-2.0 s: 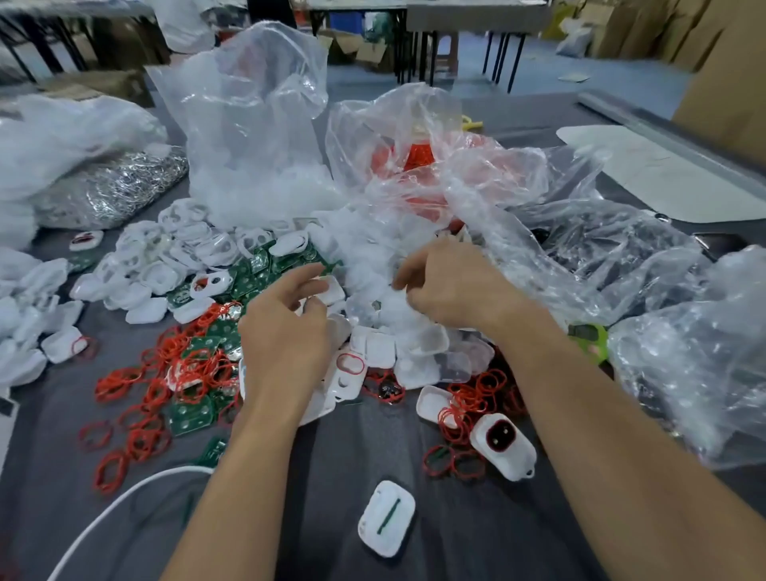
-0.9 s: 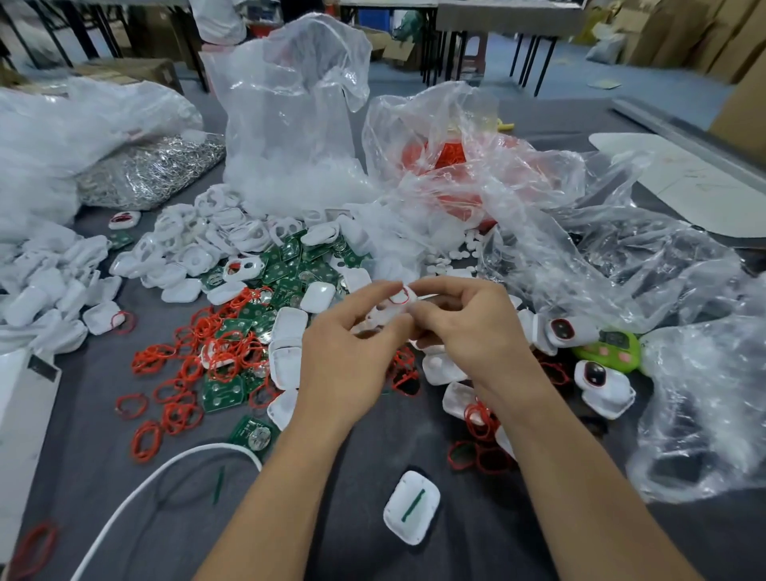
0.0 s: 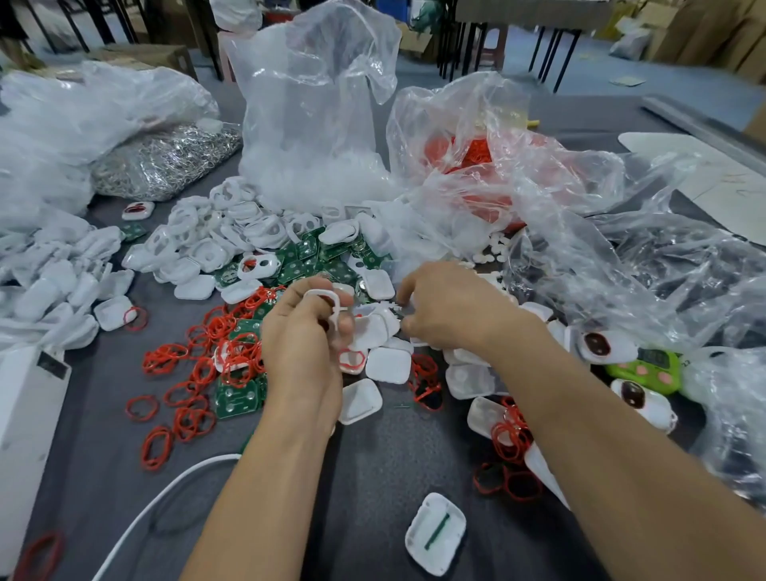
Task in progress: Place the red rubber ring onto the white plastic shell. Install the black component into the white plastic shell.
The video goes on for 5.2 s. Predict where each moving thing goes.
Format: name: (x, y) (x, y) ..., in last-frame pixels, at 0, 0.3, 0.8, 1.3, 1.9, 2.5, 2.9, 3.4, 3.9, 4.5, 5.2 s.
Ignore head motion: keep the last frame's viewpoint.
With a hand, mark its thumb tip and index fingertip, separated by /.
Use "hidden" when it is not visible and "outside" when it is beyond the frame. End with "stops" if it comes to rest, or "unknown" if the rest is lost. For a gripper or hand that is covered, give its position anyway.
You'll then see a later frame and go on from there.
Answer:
white plastic shell with oval window: (324, 310) (309, 305) (320, 296) (406, 320) (411, 323) (429, 335) (433, 336) (430, 338) (430, 334) (422, 338) (420, 324)
black oval component: hidden hidden hidden hidden hidden hidden (746, 192) hidden hidden (474, 313) (464, 296)
clear plastic bag of black parts: (634, 270) (634, 270) (617, 255) (632, 262) (636, 265) (641, 284) (636, 252) (654, 251) (658, 250) (657, 255) (657, 255)
left hand: (331, 316)/(331, 288) (309, 295)/(317, 283) (333, 285)/(347, 285) (425, 323)/(431, 322) (438, 339)/(445, 323) (458, 354)/(466, 345) (464, 357)/(471, 341) (457, 362)/(470, 346) (450, 347)/(467, 339) (429, 317)/(442, 327) (410, 298)/(432, 305)
right hand: (415, 316)/(404, 308) (412, 299)/(383, 280) (455, 236)/(454, 237) (616, 225)/(614, 229) (612, 270)/(626, 283) (626, 274)/(613, 271) (725, 166)/(748, 170) (610, 317)/(590, 321) (653, 290)/(624, 293) (473, 317)/(467, 303) (456, 314)/(466, 280)

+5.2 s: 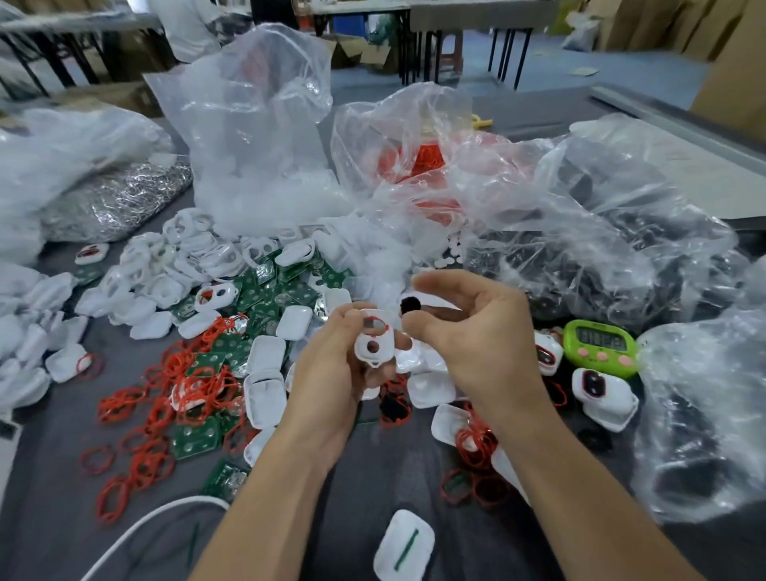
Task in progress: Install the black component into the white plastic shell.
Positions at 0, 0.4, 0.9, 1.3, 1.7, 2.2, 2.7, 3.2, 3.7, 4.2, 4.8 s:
white plastic shell with oval window: (375, 338) (390, 336) (403, 337) (397, 330) (404, 335) (415, 340) (382, 340) (339, 330) (337, 325) (334, 323) (368, 331)
black oval component: (410, 305) (397, 329) (401, 322) (401, 324) (406, 322) (420, 329) (382, 331) (339, 320) (336, 315) (334, 314) (367, 319)
left hand: (362, 312)/(385, 317) (379, 317)/(401, 310) (396, 337)/(417, 309) (395, 336)/(412, 299) (397, 321)/(391, 330) (416, 320)/(399, 336) (380, 331)/(406, 317) (338, 322)/(352, 311) (337, 317)/(350, 309) (336, 318)/(349, 316) (356, 313)/(384, 316)
right hand: (404, 324)/(411, 289) (402, 323)/(395, 316) (408, 317)/(401, 309) (405, 314)/(404, 313) (404, 320)/(408, 310) (399, 345)/(418, 320) (397, 325)/(384, 324) (442, 263)/(434, 266) (444, 269)/(449, 249) (450, 259)/(429, 256) (382, 330)/(375, 323)

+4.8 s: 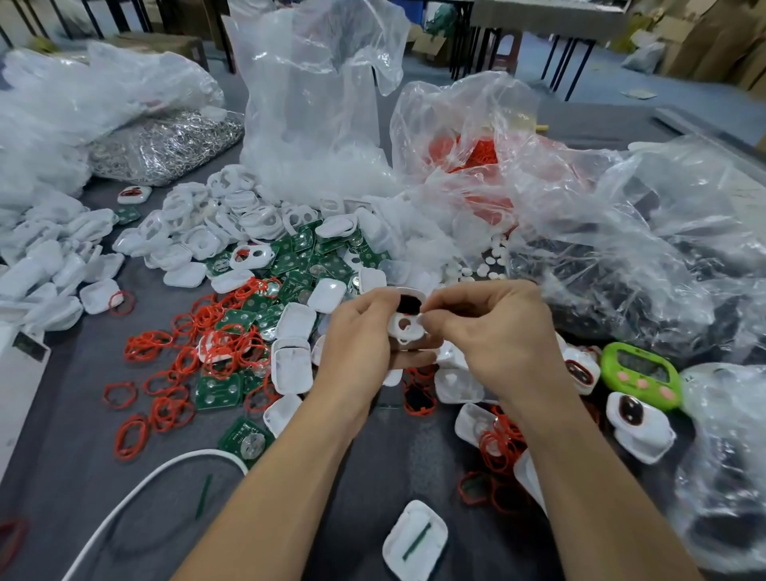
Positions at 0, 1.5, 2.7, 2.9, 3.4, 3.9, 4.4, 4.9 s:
white plastic shell with oval window: (407, 316) (423, 316) (422, 321) (422, 321) (419, 330) (371, 304) (365, 302) (394, 316)
black oval component: (408, 304) (422, 304) (419, 308) (419, 308) (414, 316) (370, 293) (363, 292) (397, 305)
left hand: (397, 296)/(426, 304) (417, 338)/(452, 314) (423, 318)/(449, 318) (426, 321)/(453, 320) (409, 322)/(438, 340) (369, 293)/(388, 293) (364, 294)/(380, 285) (397, 301)/(411, 295)
right hand: (423, 318)/(419, 309) (412, 310)/(444, 319) (430, 301)/(431, 303) (422, 293)/(433, 299) (422, 307)/(430, 318) (402, 254)/(421, 258) (426, 254)/(421, 255) (461, 250)/(465, 251)

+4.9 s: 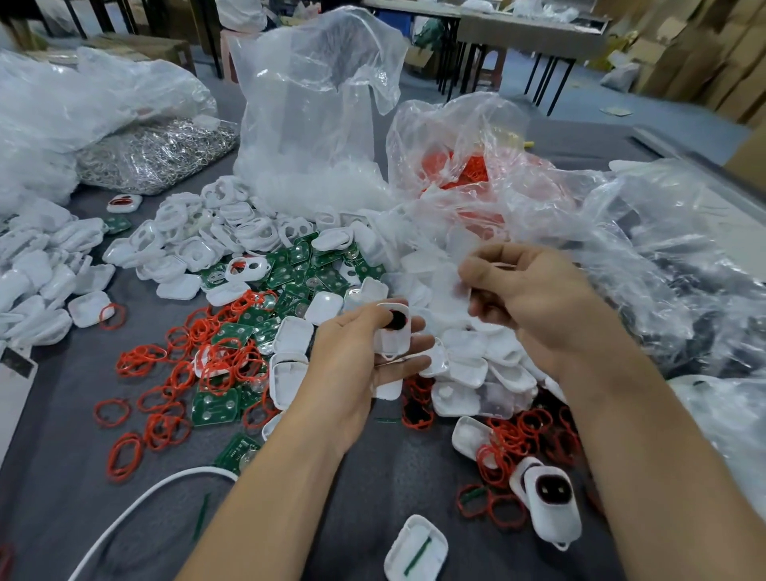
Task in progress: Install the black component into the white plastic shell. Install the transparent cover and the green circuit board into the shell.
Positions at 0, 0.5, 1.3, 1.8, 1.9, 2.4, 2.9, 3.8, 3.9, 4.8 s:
white plastic shell with oval window: (393, 331) (417, 342) (413, 340) (416, 341) (415, 341) (413, 341) (407, 343) (374, 333) (368, 330) (359, 337)
black oval component: (395, 320) (415, 329) (410, 327) (416, 330) (415, 329) (412, 327) (409, 331) hidden hidden hidden
transparent cover: (493, 268) (417, 338) (413, 336) (416, 338) (415, 339) (413, 338) (407, 342) (374, 332) (368, 329) (359, 335)
left hand: (395, 316)/(409, 310) (389, 309)/(430, 321) (398, 312)/(431, 313) (405, 314)/(430, 319) (404, 315)/(433, 318) (410, 318)/(435, 315) (412, 327)/(425, 315) (390, 324)/(398, 303) (384, 321)/(392, 300) (367, 333)/(377, 310)
right hand: (459, 267)/(463, 269) (424, 316)/(426, 322) (412, 316)/(412, 318) (418, 310)/(418, 312) (419, 311)/(417, 312) (404, 320)/(418, 315) (443, 304)/(437, 309) (409, 261)/(399, 266) (390, 260)/(374, 261) (475, 280)/(454, 284)

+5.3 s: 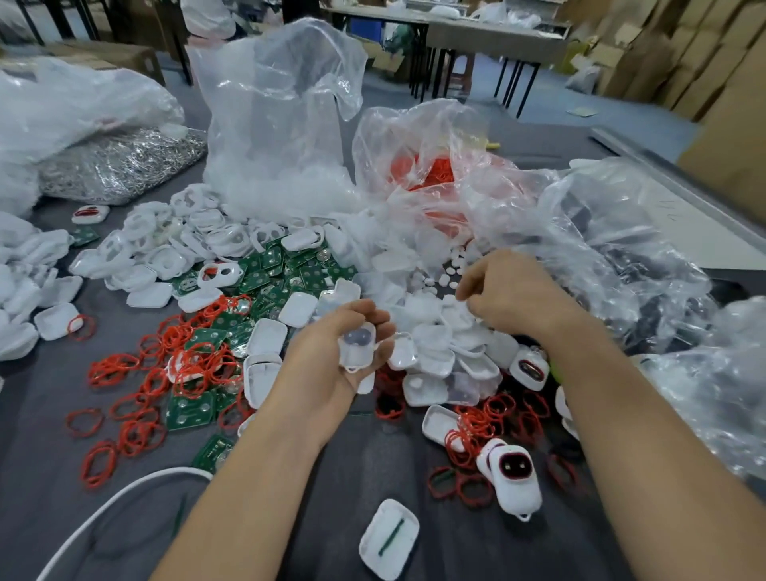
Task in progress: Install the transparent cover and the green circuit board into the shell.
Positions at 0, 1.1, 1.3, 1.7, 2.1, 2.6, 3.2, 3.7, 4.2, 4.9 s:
white plastic shell with oval window: (357, 347) (308, 335) (308, 338) (345, 347) (350, 345) (355, 349) (353, 359) (351, 363) (343, 340) (347, 351)
black oval component: (358, 337) (307, 325) (307, 328) (345, 337) hidden hidden hidden hidden hidden hidden
transparent cover: (357, 345) (308, 333) (308, 336) (344, 345) (349, 344) hidden hidden hidden hidden hidden
green circuit board: hidden (316, 279) (343, 246) (369, 306) (383, 307) (386, 305) (381, 318) (379, 323) (386, 327) (379, 297)
left hand: (366, 323)/(376, 308) (318, 301)/(326, 295) (316, 304)/(332, 296) (355, 302)/(373, 318) (365, 304)/(377, 309) (366, 316)/(376, 315) (360, 328)/(370, 326) (359, 332)/(364, 331) (368, 331)/(378, 330) (353, 323)/(365, 325)
right hand: (479, 299)/(458, 303) (332, 278)/(312, 273) (350, 253)/(335, 234) (376, 309)/(377, 296) (394, 313)/(397, 293) (407, 296)/(396, 312) (402, 313)/(394, 330) (397, 320)/(393, 337) (388, 309)/(379, 323) (378, 272)/(372, 293)

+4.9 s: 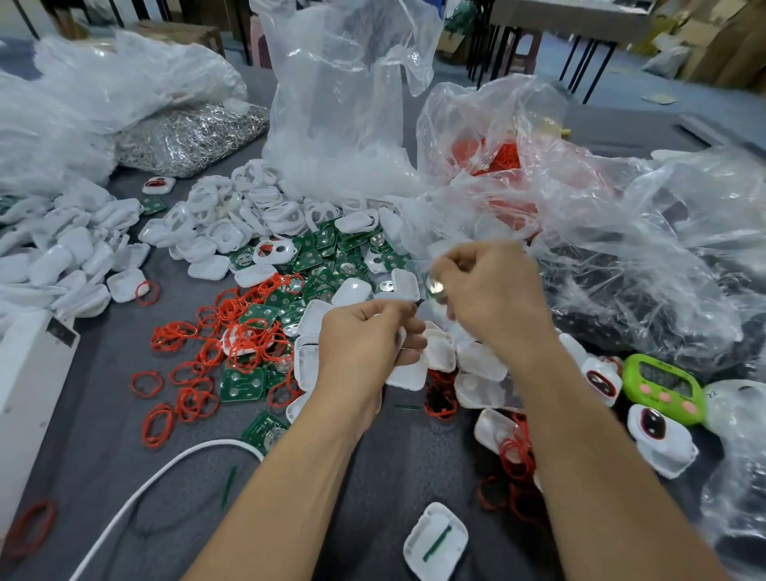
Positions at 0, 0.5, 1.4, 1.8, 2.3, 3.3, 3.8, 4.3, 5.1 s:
white plastic shell with oval window: (399, 341) (393, 335) (401, 337) (410, 343) (415, 350) (415, 345) (418, 337) (412, 333) (410, 335)
green circuit board: (436, 287) (387, 203) stops
green circuit board: hidden (346, 263) (429, 312) (422, 336) (418, 345) (415, 342) (418, 334) (412, 330) (410, 332)
left hand: (406, 312)/(420, 315) (398, 309)/(415, 316) (386, 282)/(424, 297) (391, 277)/(443, 304) (400, 278)/(452, 309) (391, 282)/(445, 298) (415, 302)/(444, 289) (437, 336)/(449, 289) (426, 326)/(447, 284)
right hand: (437, 261)/(429, 283) (363, 261)/(338, 255) (437, 309)/(450, 294) (436, 318)/(425, 318) (431, 318)/(415, 312) (419, 317)/(414, 309) (431, 293)/(433, 292) (465, 284)/(456, 293) (466, 282)/(457, 295)

